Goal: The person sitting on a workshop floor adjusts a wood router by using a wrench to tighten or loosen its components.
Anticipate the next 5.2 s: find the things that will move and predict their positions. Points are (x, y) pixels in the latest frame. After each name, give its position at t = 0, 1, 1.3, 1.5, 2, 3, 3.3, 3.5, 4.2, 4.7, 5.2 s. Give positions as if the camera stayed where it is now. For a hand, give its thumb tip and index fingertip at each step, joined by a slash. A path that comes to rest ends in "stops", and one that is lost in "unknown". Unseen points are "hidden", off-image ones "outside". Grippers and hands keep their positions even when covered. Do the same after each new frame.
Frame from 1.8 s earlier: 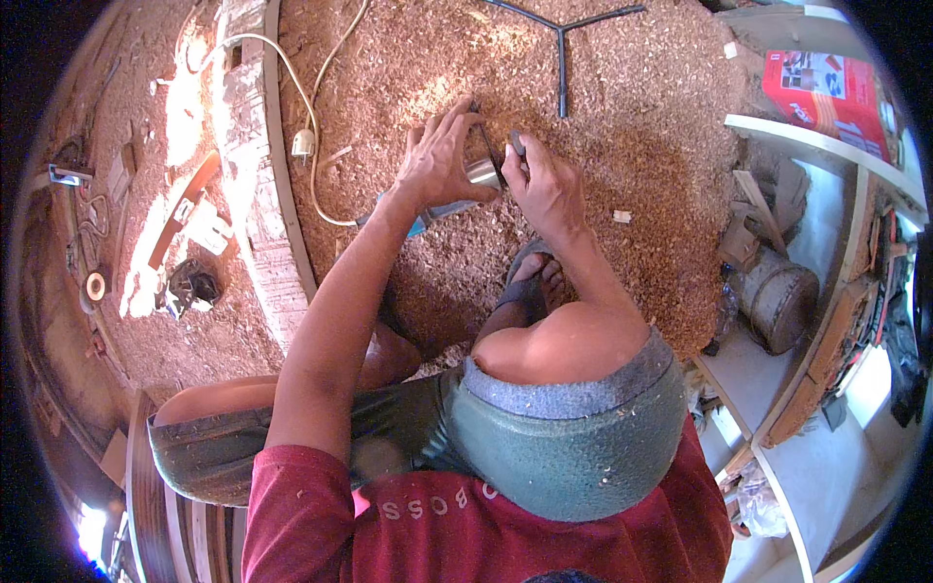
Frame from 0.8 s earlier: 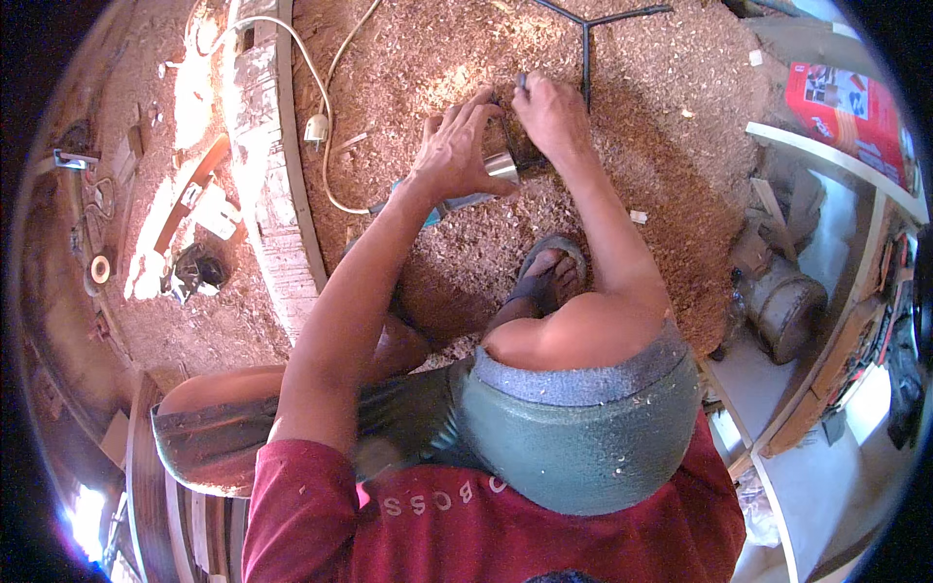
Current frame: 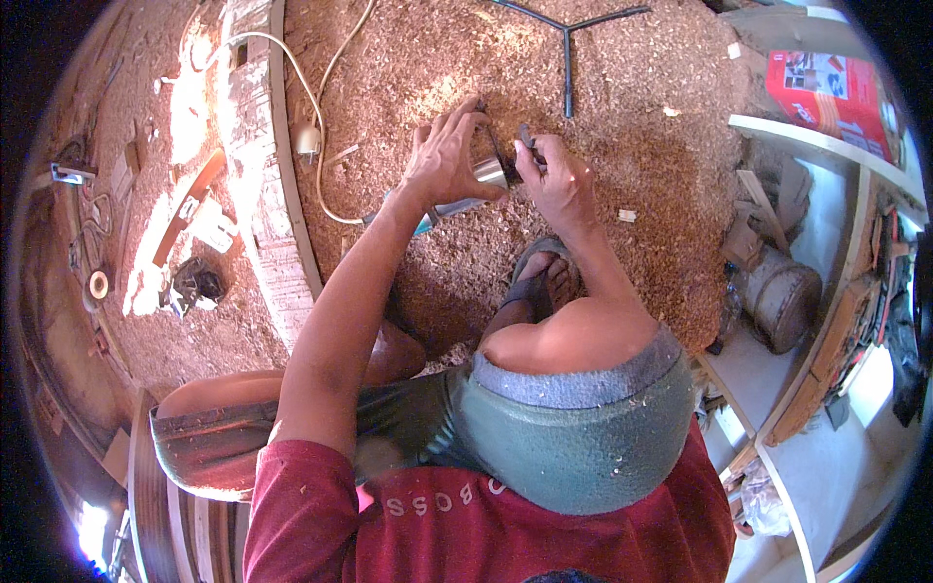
small dark metal wrench: (528, 144) (492, 111) (517, 101) (520, 115) (525, 139) hidden hidden hidden (519, 111) (513, 113) (498, 105)
right hand: (516, 148)/(532, 149) (491, 112)/(501, 115) (509, 89)/(520, 92) (514, 100)/(530, 101) (513, 144)/(531, 142) (470, 71)/(475, 60) (457, 67)/(463, 54) (453, 66)/(462, 52) (508, 92)/(525, 97) (502, 114)/(520, 117) (491, 105)/(508, 108)

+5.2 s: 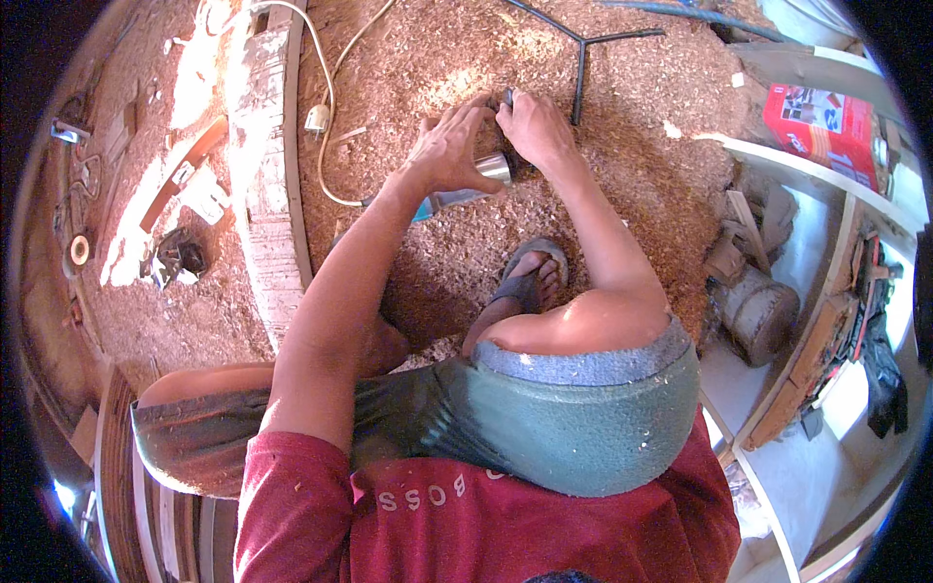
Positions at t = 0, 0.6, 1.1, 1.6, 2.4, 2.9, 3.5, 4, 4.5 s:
small dark metal wrench: (509, 105) (542, 119) (529, 127) hidden hidden hidden hidden (529, 113) (533, 126)
left hand: (496, 190)/(488, 111) (495, 190)/(490, 113) (496, 189)/(491, 113) (495, 188)/(490, 110) (475, 205)/(474, 156) (471, 218)/(470, 199) (491, 202)/(499, 152) (488, 203)/(503, 137) (487, 202)/(503, 136)
right hand: (502, 104)/(517, 109) (530, 107)/(550, 110) (516, 118)/(536, 120) (501, 106)/(521, 101) (476, 74)/(489, 72) (469, 81)/(483, 70) (474, 65)/(493, 53) (517, 88)/(535, 108) (517, 123)/(534, 137)

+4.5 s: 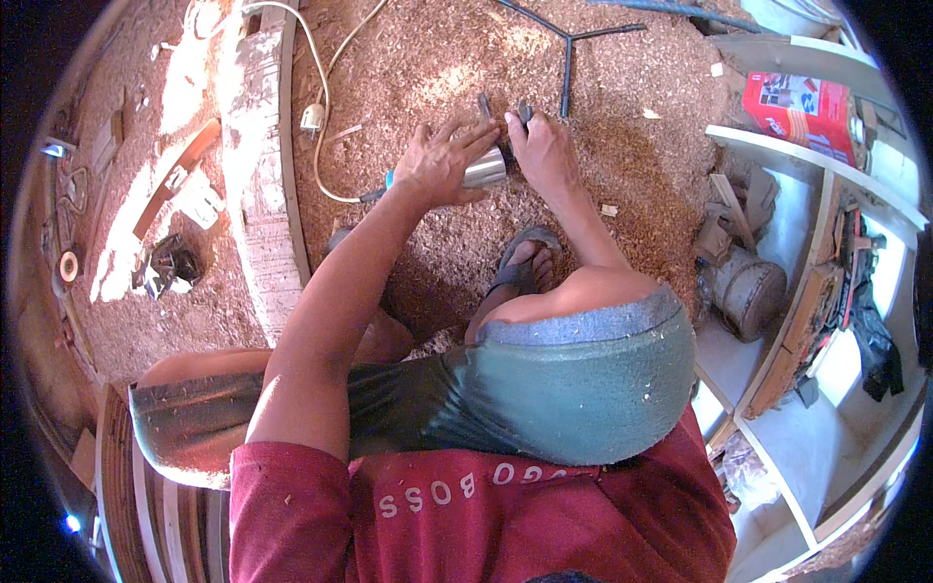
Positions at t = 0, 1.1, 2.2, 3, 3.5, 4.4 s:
small dark metal wrench: (525, 120) hidden hidden hidden hidden (551, 136)
thin open-ended metal wrench: (485, 111) (485, 111) (485, 111) (485, 111) (482, 95) (475, 66)
left hand: (482, 194)/(495, 130) (481, 194)/(496, 131) (479, 196)/(473, 162) (449, 212)/(445, 183) (444, 213)/(441, 190) (483, 84)/(478, 85)
right hand: (510, 116)/(525, 130) (509, 99)/(511, 117) (483, 129)/(489, 141) (466, 116)/(475, 133) (462, 113)/(469, 123) (560, 145)/(550, 128)

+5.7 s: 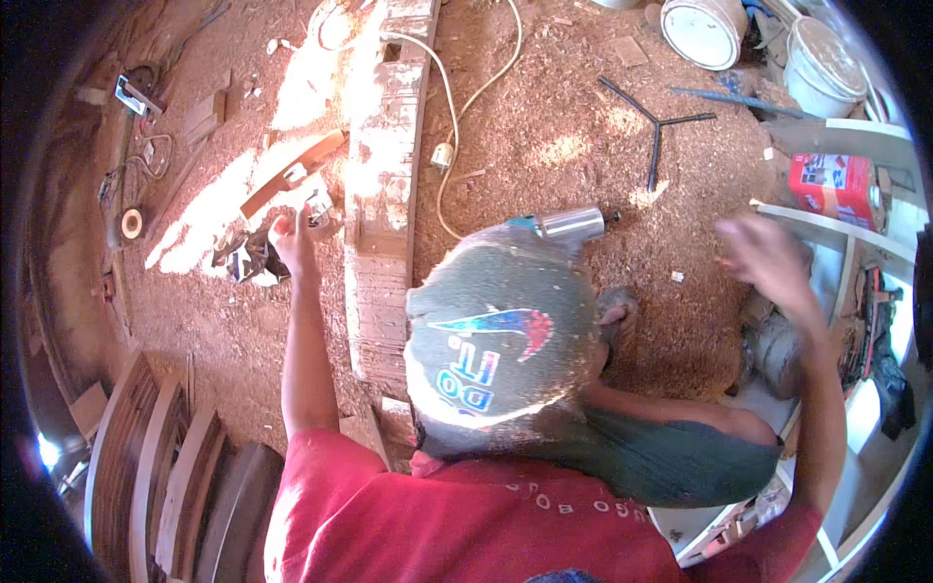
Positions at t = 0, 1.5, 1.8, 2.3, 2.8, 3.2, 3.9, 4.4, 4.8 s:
silver and teal trim router motor: (561, 227) (485, 160) (480, 163) (484, 184) (488, 169) (483, 171) (478, 188) stops
clear router base with curved wooden fence: (296, 181) (360, 42) (367, 50) (431, 58) (421, 49) (412, 63) (425, 73) (415, 70) (415, 69)
left hand: (304, 205)/(295, 212) (387, 44)/(390, 34) (404, 58)/(405, 50) (460, 80)/(476, 72) (428, 63)/(471, 54) (455, 106)/(478, 69) (469, 120)/(490, 89) (427, 130)/(484, 81) (428, 145)/(484, 77)
right hand: (736, 244)/(727, 239) (475, 205)/(505, 148) (466, 205)/(502, 151) (476, 202)/(472, 178) (479, 230)/(480, 163) (474, 233)/(487, 160) (465, 246)/(481, 176) stops

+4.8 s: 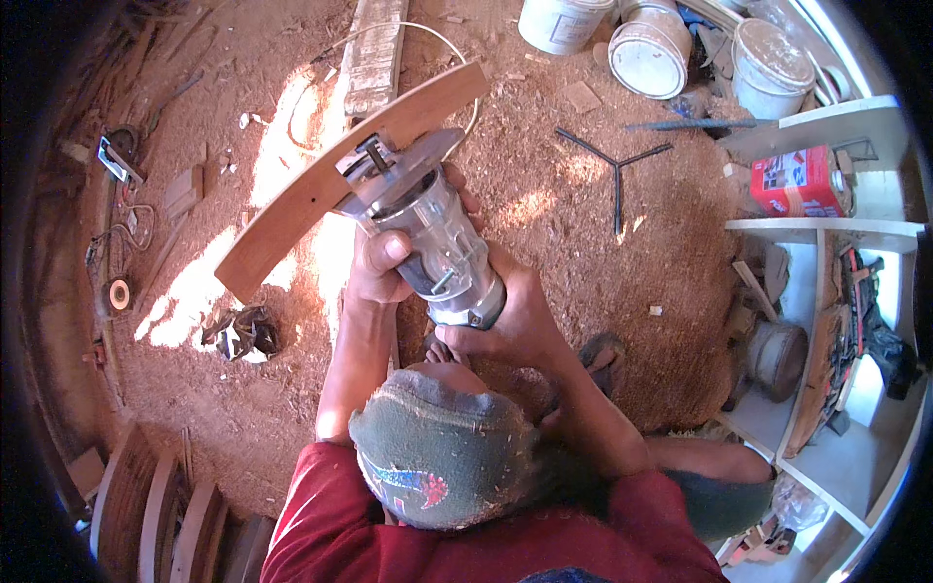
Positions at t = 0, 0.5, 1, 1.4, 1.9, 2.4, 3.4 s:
clear router base with curved wooden fence: (379, 175) (368, 176) (360, 178) (365, 179) (376, 186) (381, 181) (385, 185)
left hand: (399, 244)/(445, 162) (386, 227)/(428, 156) (382, 228)/(424, 159) (387, 237)/(429, 160) (397, 237)/(435, 166) (404, 220)/(428, 170) (399, 233)/(441, 172)

